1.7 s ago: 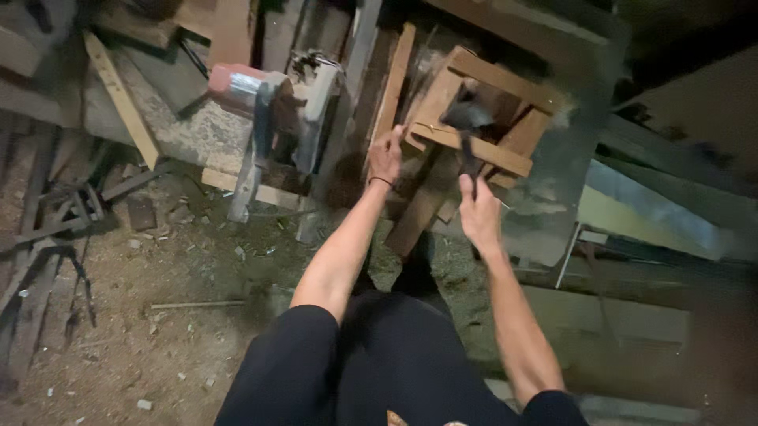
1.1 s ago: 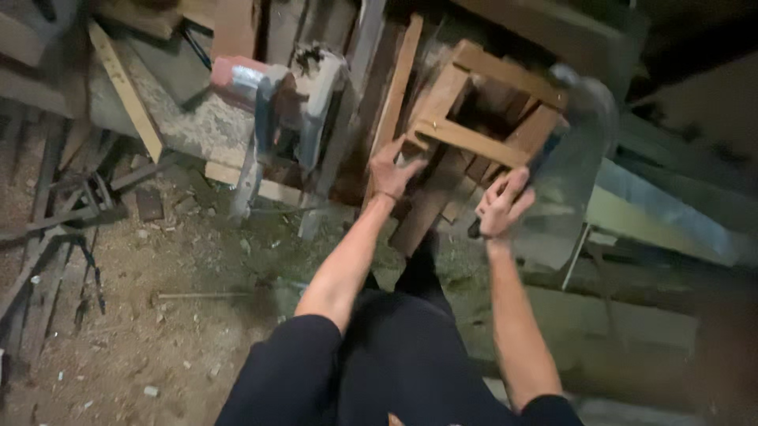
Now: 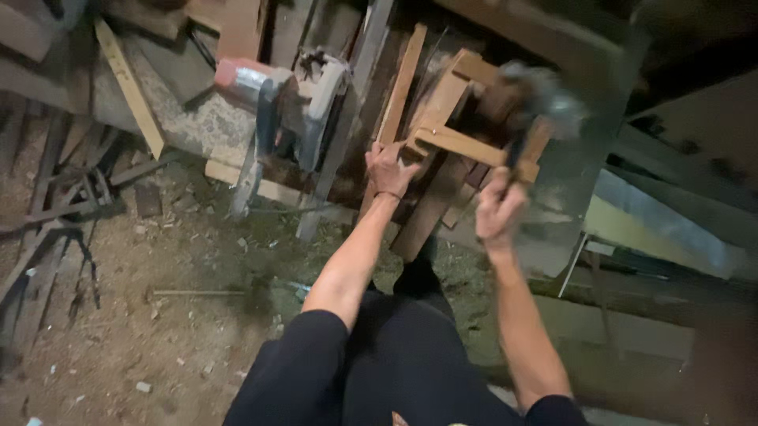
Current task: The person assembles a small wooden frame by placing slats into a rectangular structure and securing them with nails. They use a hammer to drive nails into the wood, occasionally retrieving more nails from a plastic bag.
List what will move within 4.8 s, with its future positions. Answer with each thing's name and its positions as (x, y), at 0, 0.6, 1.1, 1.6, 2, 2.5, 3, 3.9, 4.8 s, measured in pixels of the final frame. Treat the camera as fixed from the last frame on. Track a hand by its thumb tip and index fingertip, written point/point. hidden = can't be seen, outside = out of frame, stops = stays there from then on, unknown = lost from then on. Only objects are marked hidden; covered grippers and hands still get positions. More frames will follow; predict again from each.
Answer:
claw hammer: (523, 133) (468, 152) (480, 158) (465, 157) (462, 157) (462, 155) (520, 136) (510, 159) (446, 153)
left hand: (415, 167)/(403, 146) (424, 139)/(415, 136) (425, 131)/(413, 134) (409, 135)/(408, 136) (423, 162)/(405, 138) (415, 159)/(404, 135) (417, 158)/(403, 138) (410, 161)/(404, 137) (408, 159)/(401, 140)
right hand: (487, 184)/(485, 195) (465, 186)/(467, 186) (468, 193)/(469, 190) (465, 190)/(463, 194) (456, 186)/(456, 189) (461, 190)/(464, 189) (487, 189)/(480, 205) (483, 187)/(480, 198) (444, 179)/(449, 182)

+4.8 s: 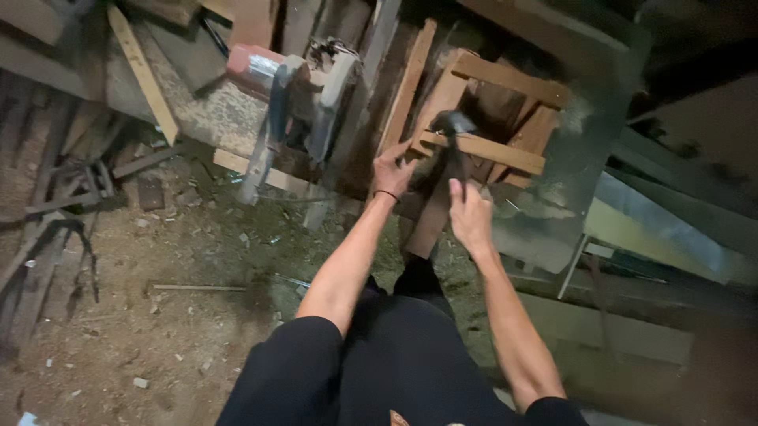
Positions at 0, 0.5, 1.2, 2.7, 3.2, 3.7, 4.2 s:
claw hammer: (455, 151) (478, 144) (564, 192) (559, 176) (467, 155) (469, 148) (475, 157)
left hand: (415, 159)/(409, 140) (418, 161)/(414, 142) (433, 161)/(442, 115) (431, 148)/(429, 125) (414, 144)/(411, 135) (400, 156)/(406, 143) (431, 160)/(418, 146)
right hand: (452, 178)/(457, 180) (468, 179)/(467, 191) (523, 201)/(538, 213) (535, 192)/(543, 195) (470, 189)/(468, 195) (476, 178)/(482, 180) (481, 191)/(486, 190)

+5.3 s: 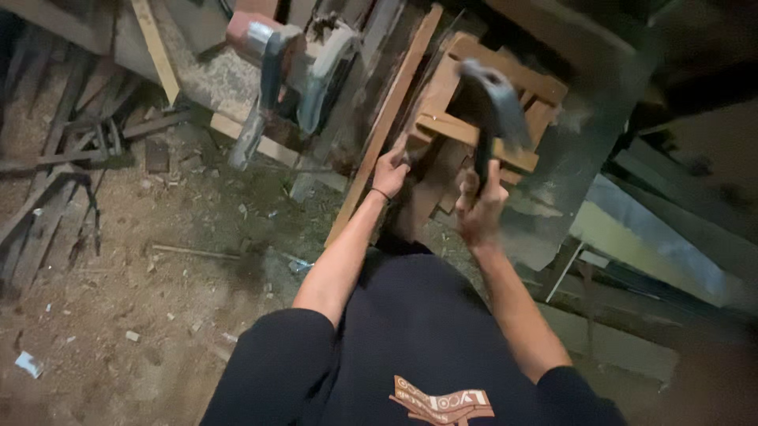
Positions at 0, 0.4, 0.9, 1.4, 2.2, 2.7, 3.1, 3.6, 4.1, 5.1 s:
claw hammer: (488, 130) (522, 111) (473, 142) (483, 153) (540, 187) (525, 201) (507, 194) (505, 189) stops
left hand: (408, 166)/(407, 138) (407, 167)/(407, 143) (406, 167)/(407, 134) (416, 128)/(405, 116) (417, 120)/(403, 116) (422, 126)/(411, 117) (468, 161)/(481, 146) (465, 172)/(485, 150) stops
right hand: (461, 183)/(461, 175) (481, 168)/(482, 157) (454, 175)/(458, 181) (475, 183)/(474, 189) (518, 199)/(519, 209) (496, 223)/(511, 221) (487, 221)/(507, 211) (480, 221)/(505, 209) (482, 220)/(496, 207) (482, 214)/(496, 202)

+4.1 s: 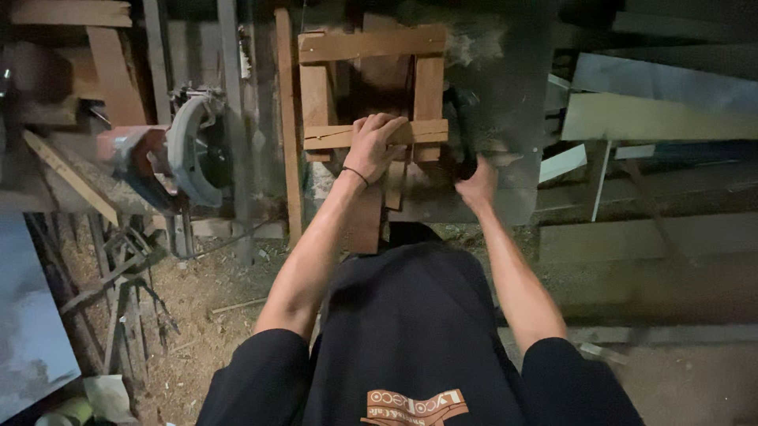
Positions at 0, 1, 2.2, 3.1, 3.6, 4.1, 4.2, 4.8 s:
claw hammer: (464, 135) (461, 134) (522, 87) (498, 78) (488, 80) (484, 89) (487, 91) (496, 109)
small wooden frame: (374, 90) (372, 93) (355, 88) stops
weathered brown slat: hidden hidden hidden (367, 72) (302, 111) (295, 91) (291, 88) (288, 88)
light wooden slat: (394, 182) (394, 182) (394, 182) (394, 182) (394, 182) (394, 182) (394, 182) (388, 141)
steel nail: hidden hidden (456, 117) (437, 115) (431, 118) (429, 128) (429, 128) (438, 137)
left hand: (399, 153)/(404, 120) (396, 150)/(402, 118) (379, 108)/(374, 91) (370, 85)/(363, 84) (301, 154)/(295, 130) (318, 121)/(300, 108) (326, 127)/(312, 118) (394, 159)/(387, 154)
right hand: (459, 177)/(469, 157) (453, 174)/(462, 155) (465, 117)/(486, 115) (445, 120)/(468, 115) (439, 121)/(463, 112) (436, 132)/(461, 121) (438, 131)/(462, 122) (447, 141)/(468, 136)

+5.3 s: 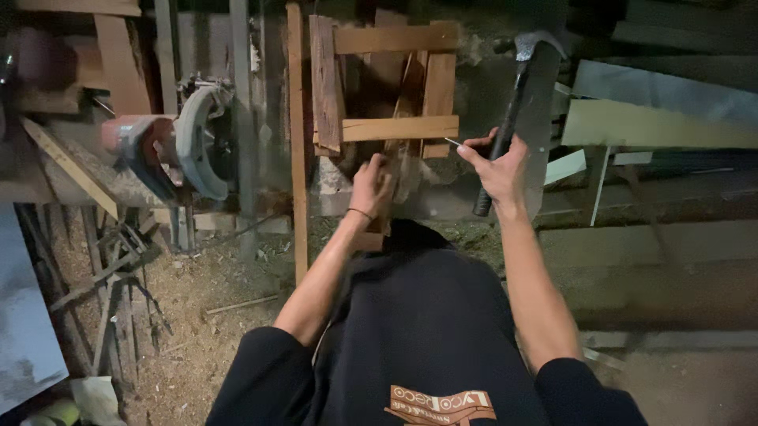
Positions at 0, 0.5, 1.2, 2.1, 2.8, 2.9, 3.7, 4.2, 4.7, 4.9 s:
claw hammer: (513, 109) (487, 103) (488, 97) (511, 89) (540, 109) (540, 108) (470, 69) (476, 67) (541, 101) (551, 110)
weathered brown slat: (326, 84) (326, 84) (326, 84) (326, 84) (326, 84) (326, 84) (303, 73) hidden hidden hidden
reddish-brown slat: hidden (354, 181) (265, 140) (297, 121) stops
light wooden slat: (397, 112) (378, 165) (299, 118) (372, 101) (388, 105) (390, 115) (323, 82) (351, 74) (399, 83) (399, 90)
steel nail: (454, 142) (436, 136) (432, 137) (450, 124) (476, 132) (476, 132) (423, 114) (429, 108) (482, 124) (494, 127)
left hand: (386, 176)/(383, 161) (349, 213)/(338, 198) (281, 173)/(267, 176) (379, 141)/(363, 111) (393, 140)/(388, 121) (393, 145)/(391, 124) (347, 104)/(319, 95) (356, 108)/(334, 81) (394, 100)/(405, 68) (393, 105)/(407, 73)
right hand: (461, 146)/(484, 139) (446, 138)/(470, 129) (441, 142)/(466, 129) (461, 128)/(487, 117) (489, 138)/(515, 128) (489, 138)/(514, 128) (432, 119)/(455, 104) (438, 113)/(462, 97) (491, 129)/(514, 125) (502, 132)/(522, 129)

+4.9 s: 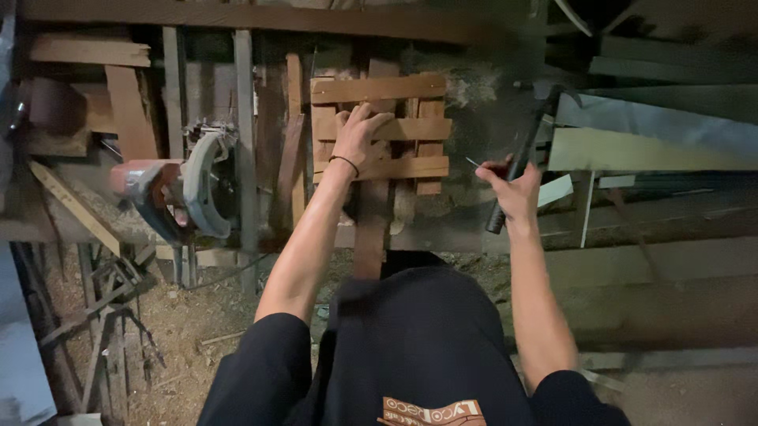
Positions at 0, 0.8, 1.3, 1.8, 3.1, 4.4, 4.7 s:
claw hammer: (523, 148) (497, 114) (493, 109) (486, 100) (506, 118) (491, 123) (491, 123)
steel nail: (473, 163) (448, 142) (447, 134) (441, 124) (432, 122) (439, 118) (442, 119)
left hand: (378, 143)/(391, 114) (381, 149)/(389, 118) (433, 154)/(444, 121) (439, 149)/(437, 119) (435, 124)/(426, 115) (439, 123)/(431, 115) (439, 128)/(438, 115)
right hand: (480, 168)/(498, 165) (457, 143)/(477, 138) (453, 134)/(478, 132) (446, 124)/(469, 122) (475, 136)/(488, 144) (456, 139)/(478, 144) (458, 141)/(477, 143)

